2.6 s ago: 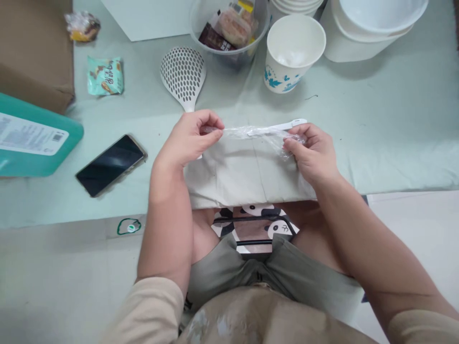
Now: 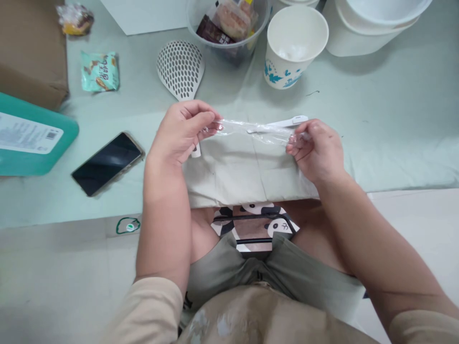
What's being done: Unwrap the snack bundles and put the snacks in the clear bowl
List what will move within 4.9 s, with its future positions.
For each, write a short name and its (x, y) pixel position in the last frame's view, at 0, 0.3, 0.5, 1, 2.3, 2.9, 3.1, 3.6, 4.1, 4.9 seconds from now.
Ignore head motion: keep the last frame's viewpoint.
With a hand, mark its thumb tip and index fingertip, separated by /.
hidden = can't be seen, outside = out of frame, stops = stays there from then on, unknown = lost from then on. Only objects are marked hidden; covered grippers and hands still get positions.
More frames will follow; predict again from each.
clear plastic wrap strip: (254, 132) (253, 132) (252, 132) (249, 133) (261, 175) (249, 149) (238, 137) (222, 126) (229, 129) (226, 135)
left hand: (218, 117)/(213, 117) (220, 123)/(216, 114) (219, 125)/(215, 114) (226, 118)/(206, 104) (245, 128)/(241, 133) (243, 119)/(235, 121) (229, 107)/(218, 109) (209, 87)/(195, 97) (210, 84)/(197, 95) (204, 89)/(194, 92)
right hand: (304, 119)/(299, 131) (287, 134)/(293, 134) (285, 140)/(294, 134) (277, 144)/(284, 138) (242, 150)/(241, 160) (246, 152)/(238, 157) (243, 155)/(236, 160) (243, 161)/(236, 168) (259, 157)/(245, 180) (245, 182)/(247, 191)

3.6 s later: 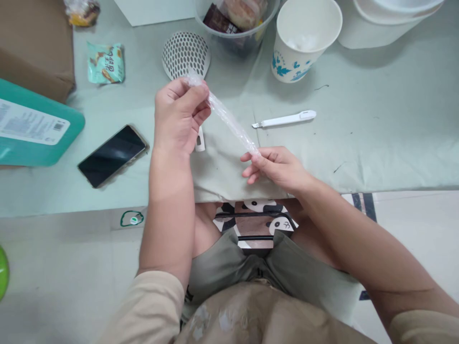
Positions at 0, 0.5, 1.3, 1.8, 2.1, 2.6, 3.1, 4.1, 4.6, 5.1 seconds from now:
clear plastic wrap strip: (227, 118) (234, 122) (231, 127) (262, 129) (293, 131) (284, 137) (276, 133) (281, 131) (272, 140) (274, 134)
left hand: (215, 77)/(200, 88) (216, 73)/(202, 86) (210, 79)/(199, 83) (263, 132)/(258, 112) (265, 132)/(263, 135) (298, 148)/(292, 149) (287, 136)/(292, 102) (280, 148)/(288, 115) (273, 145)/(282, 131) (284, 142)/(281, 129)
right hand: (248, 154)/(240, 163) (265, 149)/(249, 175) (250, 176)/(251, 185) (275, 158)/(267, 173) (303, 142)/(279, 134) (279, 141)/(271, 119) (269, 160)/(257, 164) (270, 149)/(263, 146) (270, 147)/(255, 149) (277, 138)/(276, 143)

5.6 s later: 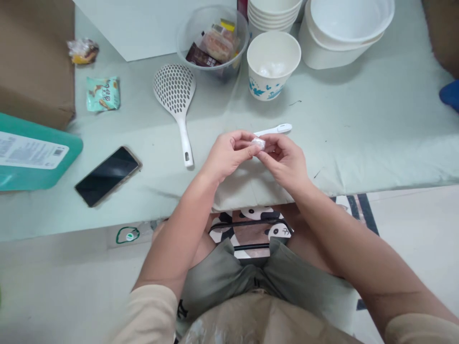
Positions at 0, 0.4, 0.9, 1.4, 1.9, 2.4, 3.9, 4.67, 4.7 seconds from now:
clear plastic wrap strip: (258, 144) (257, 141) (264, 142) (269, 143) hidden hidden hidden hidden hidden
white slotted spoon: (177, 103) (177, 103) (177, 103) (177, 103) (177, 103) (177, 109) (60, 69) (79, 83) (80, 85)
left hand: (271, 147)/(258, 142) (264, 143)/(255, 140) (260, 145)/(263, 144) (219, 111)/(216, 119) (196, 130)/(192, 122) (191, 144)/(182, 143) (95, 125)/(110, 113) (94, 142)/(101, 136) (95, 142)/(101, 136)
right hand: (253, 151)/(255, 141) (257, 149)/(255, 138) (258, 142)/(253, 142) (266, 139)/(270, 146) (267, 95)/(270, 93) (203, 164)/(203, 160) (101, 126)/(110, 133) (114, 117)/(114, 123) (116, 118)/(116, 124)

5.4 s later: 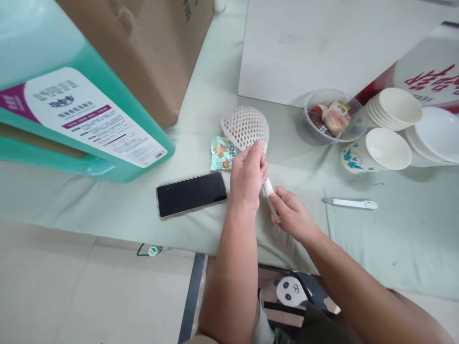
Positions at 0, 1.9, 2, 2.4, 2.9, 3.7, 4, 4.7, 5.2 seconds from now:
white slotted spoon: (250, 138) (294, 151) stops
mint green snack packet: (222, 154) (234, 149) (233, 148) (235, 148) (316, 157) (369, 201) (361, 197) (355, 200) (347, 191)
white utility knife: (351, 203) (351, 203) (351, 203) (351, 203) (351, 203) (398, 219) (382, 220) (375, 221) (362, 217)
left hand: (263, 132)/(260, 166) (249, 158)/(239, 147) (248, 160)/(237, 146) (244, 165)/(239, 149) (323, 174)/(308, 157) (390, 208)/(375, 194) (383, 203)/(367, 190) (362, 207)/(362, 192) (360, 183)/(350, 183)

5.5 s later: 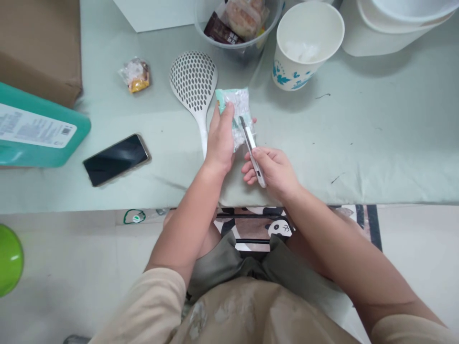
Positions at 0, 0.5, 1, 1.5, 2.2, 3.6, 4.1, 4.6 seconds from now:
mint green snack packet: (235, 116) (208, 100) (240, 117) (253, 124) (248, 123) (267, 137) (261, 133) (255, 144)
white utility knife: (252, 152) (244, 158) (284, 128) (295, 125) stops
clear plastic wrap sheet: hidden (219, 107) (243, 127) (255, 133) (248, 138) (264, 156) (262, 144) (268, 141)
left hand: (230, 97)/(238, 102) (190, 82)/(212, 82) (237, 104)/(241, 91) (255, 115)/(258, 115) (252, 112)/(253, 112) (261, 166)/(282, 144) (254, 153)/(271, 124) (239, 158)/(261, 141)
right hand: (241, 143)/(245, 159) (234, 156)/(239, 169) (282, 131)/(287, 122) (262, 151)/(260, 148) (257, 162)/(256, 163) (263, 146)/(272, 148) (279, 137)/(281, 146) unknown

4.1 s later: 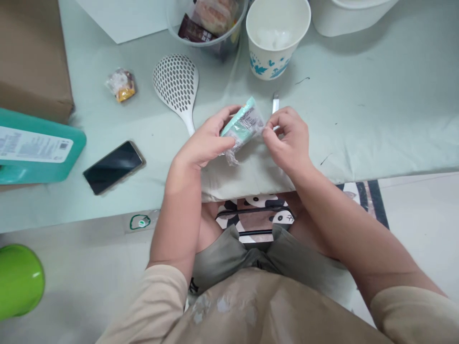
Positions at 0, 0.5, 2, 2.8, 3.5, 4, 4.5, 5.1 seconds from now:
mint green snack packet: (242, 124) (238, 135) (246, 125) (260, 119) (253, 129) (239, 131) (241, 128) (242, 127)
clear plastic wrap sheet: (245, 135) (249, 130) (250, 102) (263, 104) (246, 119) (236, 121) stops
left hand: (237, 144)/(251, 114) (224, 150)/(243, 131) (228, 99)/(249, 113) (257, 131)/(248, 101) (221, 138)/(222, 119) (208, 128)/(209, 128) (223, 122)/(228, 107) (206, 110)/(211, 111)

